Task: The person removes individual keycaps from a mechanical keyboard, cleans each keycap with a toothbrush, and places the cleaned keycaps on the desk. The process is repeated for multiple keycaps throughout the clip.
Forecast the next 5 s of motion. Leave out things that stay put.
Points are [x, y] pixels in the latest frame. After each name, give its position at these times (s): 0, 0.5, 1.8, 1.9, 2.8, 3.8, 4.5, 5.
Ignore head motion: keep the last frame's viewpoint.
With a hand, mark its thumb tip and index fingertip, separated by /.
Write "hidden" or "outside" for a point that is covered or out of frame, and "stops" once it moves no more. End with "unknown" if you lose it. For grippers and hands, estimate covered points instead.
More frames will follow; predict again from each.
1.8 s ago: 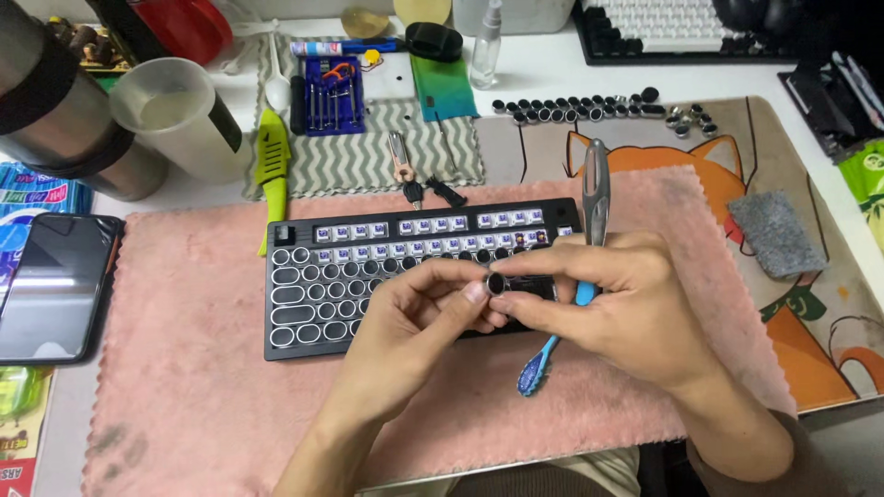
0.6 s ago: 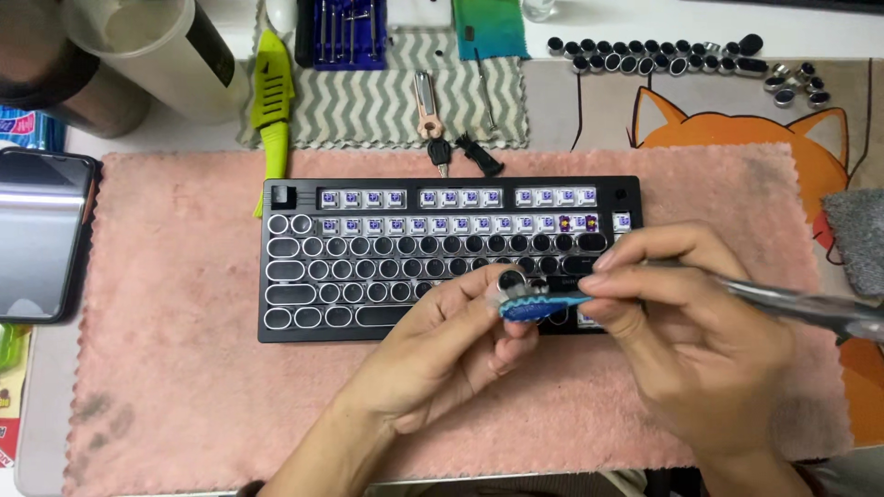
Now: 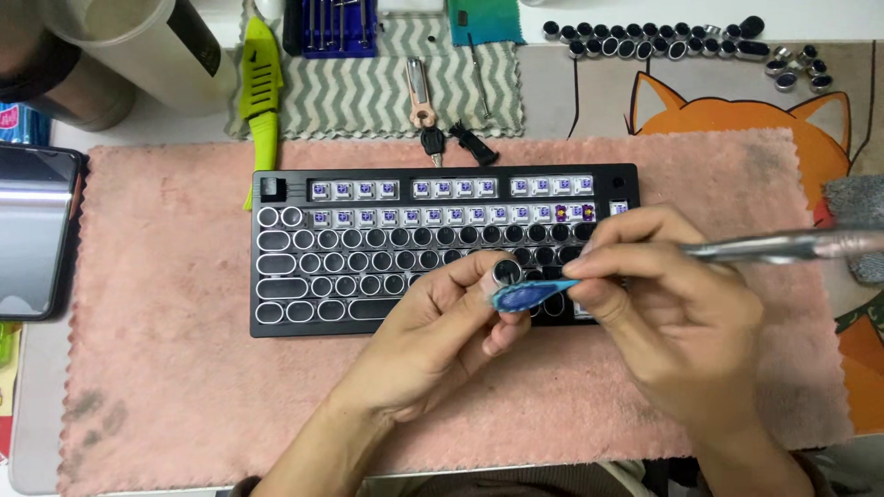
blue and gray toothbrush: [677, 257] [681, 262] [691, 276] [692, 243] [696, 242] [474, 176] [313, 186] [315, 173]
round black keycap: [506, 273] [531, 284] [516, 280] [510, 275] [533, 283] [422, 182] [313, 207] [316, 205]
left hand: [502, 283]/[522, 285] [521, 302]/[533, 290] [503, 295]/[524, 289] [503, 296]/[526, 280] [518, 292]/[521, 284] [472, 428]/[474, 395] [553, 413]/[574, 417] [534, 421]/[524, 414]
right hand: [576, 284]/[572, 270] [583, 289]/[577, 271] [583, 294]/[589, 276] [604, 266]/[599, 254] [605, 265]/[595, 250] [402, 214]/[382, 164] [272, 227]/[278, 207] [274, 219]/[290, 217]

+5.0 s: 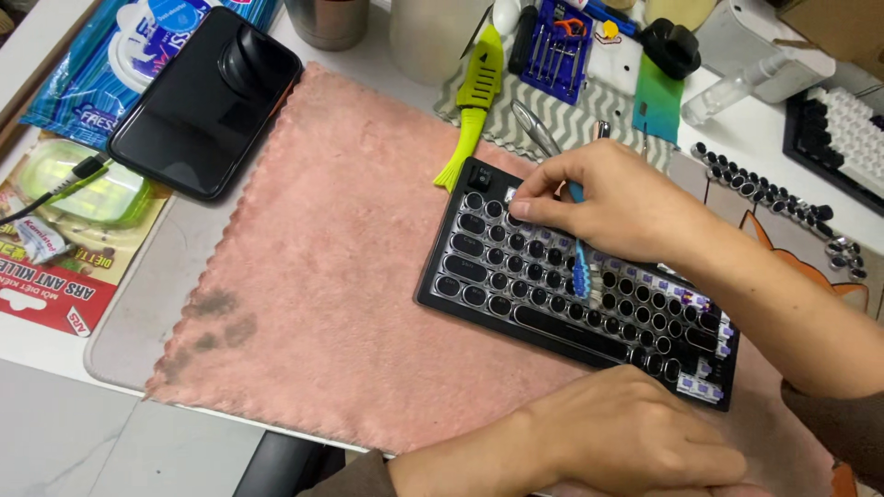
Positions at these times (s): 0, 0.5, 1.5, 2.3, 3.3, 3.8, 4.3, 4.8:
blue and gray toothbrush: [573, 191] [579, 195] [882, 377] outside outside outside outside outside
round black keycap: [721, 175] [721, 175] [721, 175] [789, 217] [852, 417] [842, 465] [810, 435] [760, 411]
left hand: [721, 473]/[697, 465] outside/[680, 470] [759, 202]/[771, 176] [804, 237]/[807, 220] [881, 435]/outside [844, 470]/outside [833, 458]/[802, 383] [788, 446]/[772, 402]
right hand: [512, 212]/[510, 214] [510, 213]/[517, 207] [878, 378]/[862, 350] outside/[874, 401] [867, 424]/[877, 400] [866, 471]/[866, 448] [846, 466]/[850, 449] [843, 454]/[853, 437]

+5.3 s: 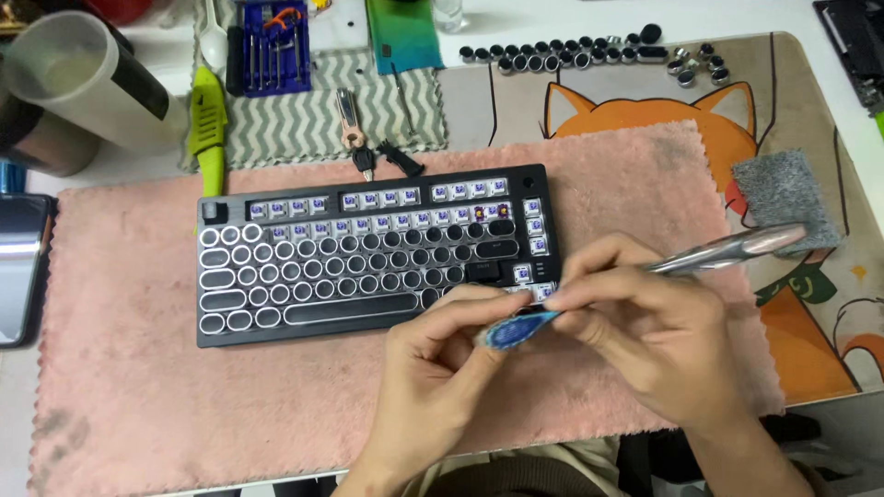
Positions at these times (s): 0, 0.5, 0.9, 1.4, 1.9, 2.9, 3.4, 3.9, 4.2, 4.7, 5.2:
blue and gray toothbrush: [638, 279] [614, 269] [540, 335] [297, 234] [273, 213] [278, 217] [269, 216] [273, 217] [266, 219] [270, 215] [311, 188]
round black keycap: [526, 312] [485, 288] [441, 324] [254, 251] [247, 234] [266, 234] [261, 234] [267, 232] [259, 232] [268, 229] [271, 235]
left hand: [512, 335]/[527, 302] [478, 297]/[483, 268] [419, 347]/[391, 309] [173, 299]/[144, 264] [54, 279]/[33, 266] [145, 279]/[152, 267] [160, 284]/[162, 270] [164, 285]/[159, 269] [160, 286]/[159, 272] [165, 286]/[162, 272] [162, 287]/[166, 271]
right hand: [559, 320]/[549, 304] [557, 289]/[544, 301] [460, 343]/[447, 313] [249, 272]/[226, 248] [231, 246]/[231, 243] [255, 263]/[273, 257] [247, 244]/[261, 246] [255, 259]/[272, 253] [248, 253]/[251, 243] [250, 255]/[261, 243] [270, 210]/[251, 201]

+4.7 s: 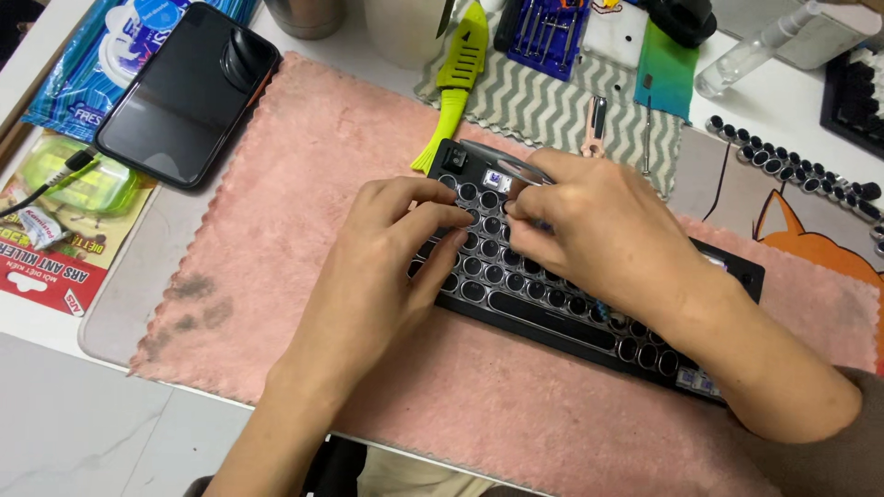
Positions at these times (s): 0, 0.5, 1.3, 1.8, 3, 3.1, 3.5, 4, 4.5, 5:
blue and gray toothbrush: [552, 204] [656, 214] outside outside outside outside outside outside outside outside
round black keycap: [765, 160] [765, 160] [765, 160] [772, 166] outside outside [798, 461] [801, 437] [804, 453] [800, 436]
left hand: [466, 236]/[467, 220] [476, 240]/[477, 222] [759, 244]/[749, 229] [787, 185]/[778, 166] outside outside [789, 472]/[787, 429] [808, 462]/[789, 382] [820, 472]/[797, 397] [794, 444]/[783, 379]
right hand: [505, 230]/[519, 224] [588, 209]/[560, 187] outside/[872, 380] outside outside outside outside/[855, 479] [854, 476]/[864, 459] [882, 467]/[878, 447] [842, 457]/[828, 438]

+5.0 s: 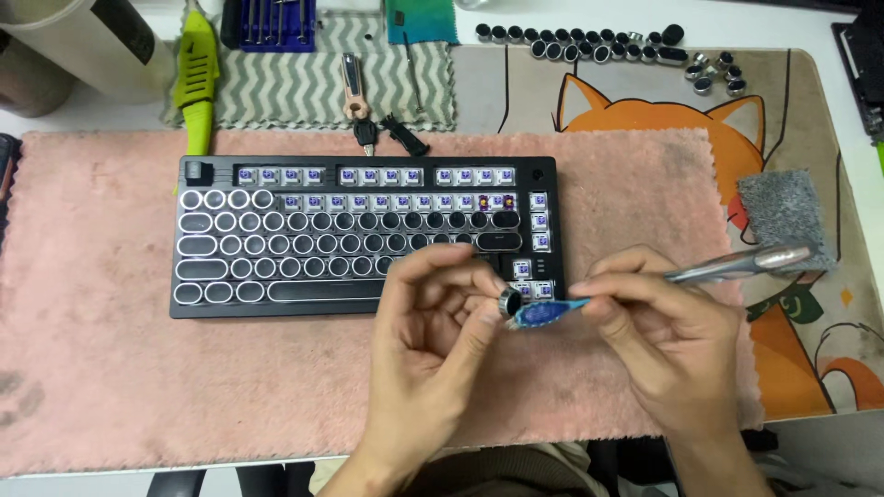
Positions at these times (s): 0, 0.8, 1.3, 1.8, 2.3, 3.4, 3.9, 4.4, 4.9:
blue and gray toothbrush: [660, 283] [688, 263] [671, 262] [649, 254] [643, 256] [716, 245] [734, 244] [719, 243] [717, 242]
round black keycap: [510, 301] [510, 309] [419, 273] [253, 193] [271, 197] hidden hidden hidden hidden
round black keycap: [539, 48] [539, 48] [539, 48] [539, 48] [539, 48] [539, 48] [523, 50] [507, 87] [523, 99]
left hand: [495, 311]/[467, 254] [503, 328]/[509, 283] [418, 294]/[408, 261] [238, 201]/[245, 171] [275, 204]/[266, 203] [507, 68]/[515, 31] [534, 56]/[533, 34] [514, 99]/[527, 85] [516, 102]/[537, 92]
right hand: [588, 302]/[577, 290] [617, 265]/[606, 253] [626, 247]/[616, 239] [613, 242]/[605, 232] [608, 244]/[602, 235] [656, 227]/[648, 215] [657, 230]/[645, 223] stops

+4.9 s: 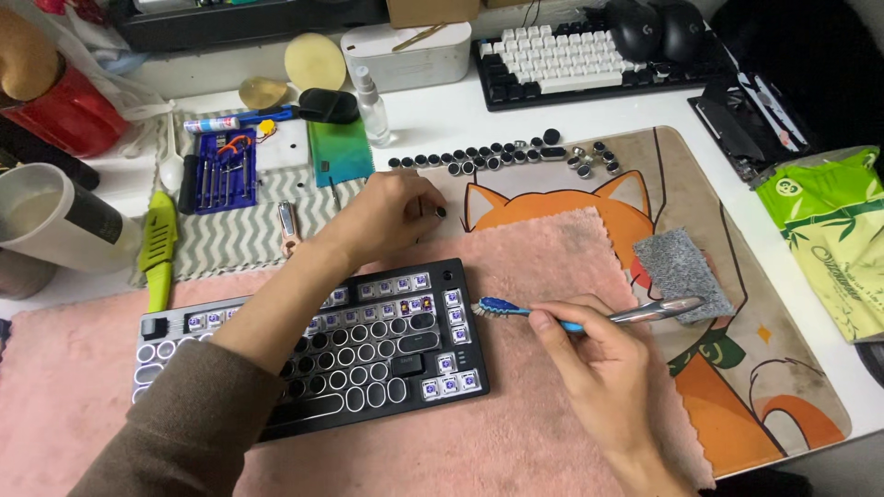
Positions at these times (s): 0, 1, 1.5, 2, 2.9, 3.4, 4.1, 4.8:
blue and gray toothbrush: [591, 322] [583, 361] [563, 386] [551, 390] [568, 369] [559, 347] [559, 336] [553, 340]
round black keycap: [441, 211] [449, 395] [436, 447] [437, 441] [416, 427] [335, 429] [220, 344] [239, 336]
left hand: [428, 220]/[443, 209] [437, 406]/[432, 339] [428, 456]/[417, 400] [433, 455]/[420, 397] [413, 451]/[419, 406] [341, 449]/[324, 397] [236, 345]/[220, 338] [248, 339]/[230, 329]
right hand: [537, 318]/[530, 312] [516, 369]/[511, 360] [505, 401]/[498, 397] [489, 409]/[483, 397] [504, 370]/[504, 358] [520, 343]/[519, 336] [534, 333]/[529, 323] [528, 342]/[523, 326]

